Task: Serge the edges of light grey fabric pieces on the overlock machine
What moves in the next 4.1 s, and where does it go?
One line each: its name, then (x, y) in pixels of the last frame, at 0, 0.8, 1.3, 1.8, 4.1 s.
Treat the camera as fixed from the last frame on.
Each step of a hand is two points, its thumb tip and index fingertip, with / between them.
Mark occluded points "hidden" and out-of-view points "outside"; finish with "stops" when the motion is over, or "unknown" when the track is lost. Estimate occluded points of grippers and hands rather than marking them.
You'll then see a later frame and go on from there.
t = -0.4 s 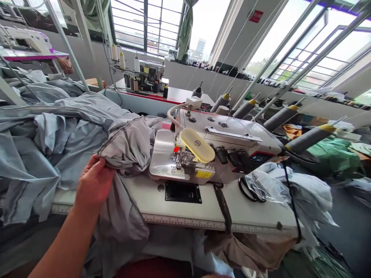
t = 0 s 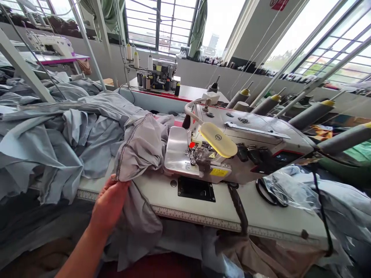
light grey seamed garment: (139, 154) (153, 179) (155, 186) (157, 202) hidden
left hand: (120, 183)/(119, 179) (137, 201)/(131, 184) (146, 174)/(146, 170) (146, 247)/(153, 246) unknown

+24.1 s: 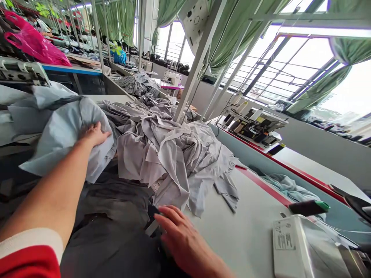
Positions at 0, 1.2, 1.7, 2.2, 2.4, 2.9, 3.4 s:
light grey seamed garment: (70, 135) (91, 118) (87, 131) (87, 131) (87, 131) hidden hidden
left hand: (109, 124)/(104, 118) (117, 121)/(114, 118) (147, 213)/(149, 206) outside/(163, 275) outside (203, 157)/(202, 148) (240, 179)/(235, 176)
right hand: (165, 229)/(154, 213) (193, 218)/(189, 199) (191, 218)/(187, 200) (191, 220)/(188, 203) (192, 219)/(189, 206) (206, 219)/(201, 221) (230, 219)/(227, 210)

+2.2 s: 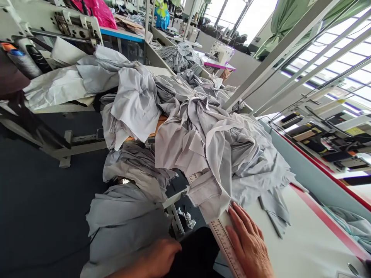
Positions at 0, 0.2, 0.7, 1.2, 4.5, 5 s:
light grey fabric piece: (256, 166) (256, 166) (254, 173) (261, 170) hidden outside
left hand: (181, 258)/(182, 254) (188, 264)/(189, 268) (266, 165)/(267, 153) (313, 208)/(303, 199) unknown
right hand: (230, 227)/(229, 208) (233, 228)/(231, 212) (258, 239)/(246, 236) (296, 253)/(293, 242) unknown

